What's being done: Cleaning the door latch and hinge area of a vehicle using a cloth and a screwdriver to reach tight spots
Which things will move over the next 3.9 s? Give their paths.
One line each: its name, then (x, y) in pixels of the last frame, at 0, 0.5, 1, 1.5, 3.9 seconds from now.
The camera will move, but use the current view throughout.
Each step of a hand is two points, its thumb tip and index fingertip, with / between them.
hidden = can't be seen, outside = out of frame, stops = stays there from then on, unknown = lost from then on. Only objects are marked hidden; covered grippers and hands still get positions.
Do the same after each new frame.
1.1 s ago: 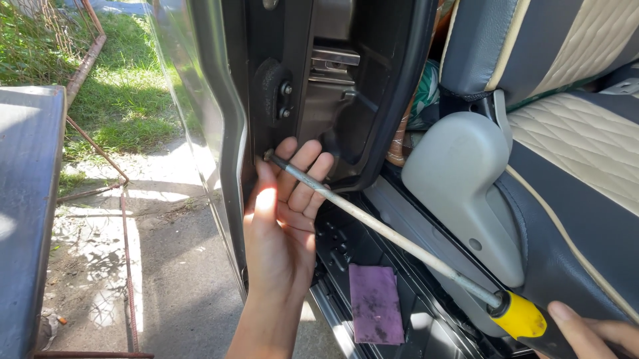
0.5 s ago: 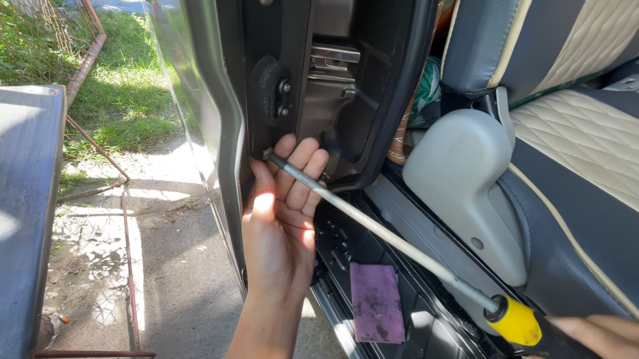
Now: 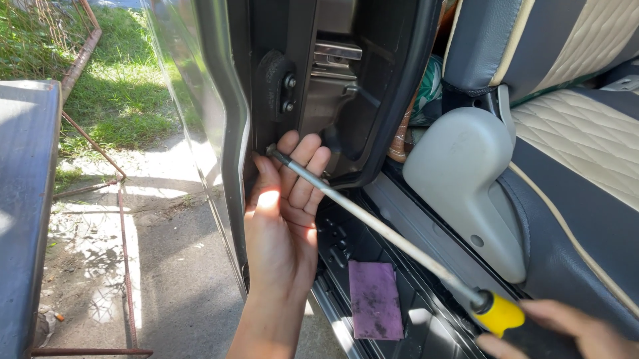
right hand: (497, 344)/(518, 299) (526, 340)/(539, 318) (509, 358)/(521, 322) (495, 332)/(517, 281) unknown

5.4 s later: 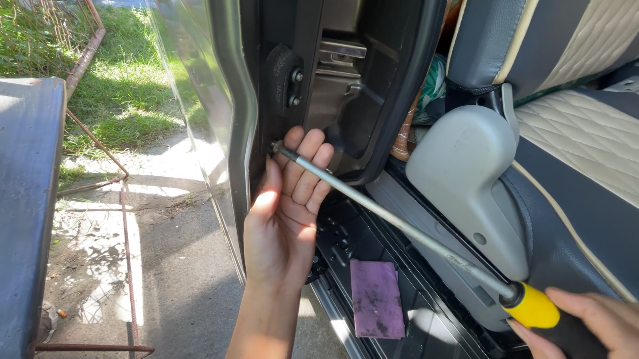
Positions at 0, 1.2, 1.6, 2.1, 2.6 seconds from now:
long screwdriver with yellow and black handle: (439, 249) (418, 252) (425, 249) (427, 245) (437, 251)
right hand: (527, 342)/(526, 335) (488, 316)/(508, 268) (502, 335)/(519, 266) (511, 324)/(530, 264) (536, 309)/(565, 317)

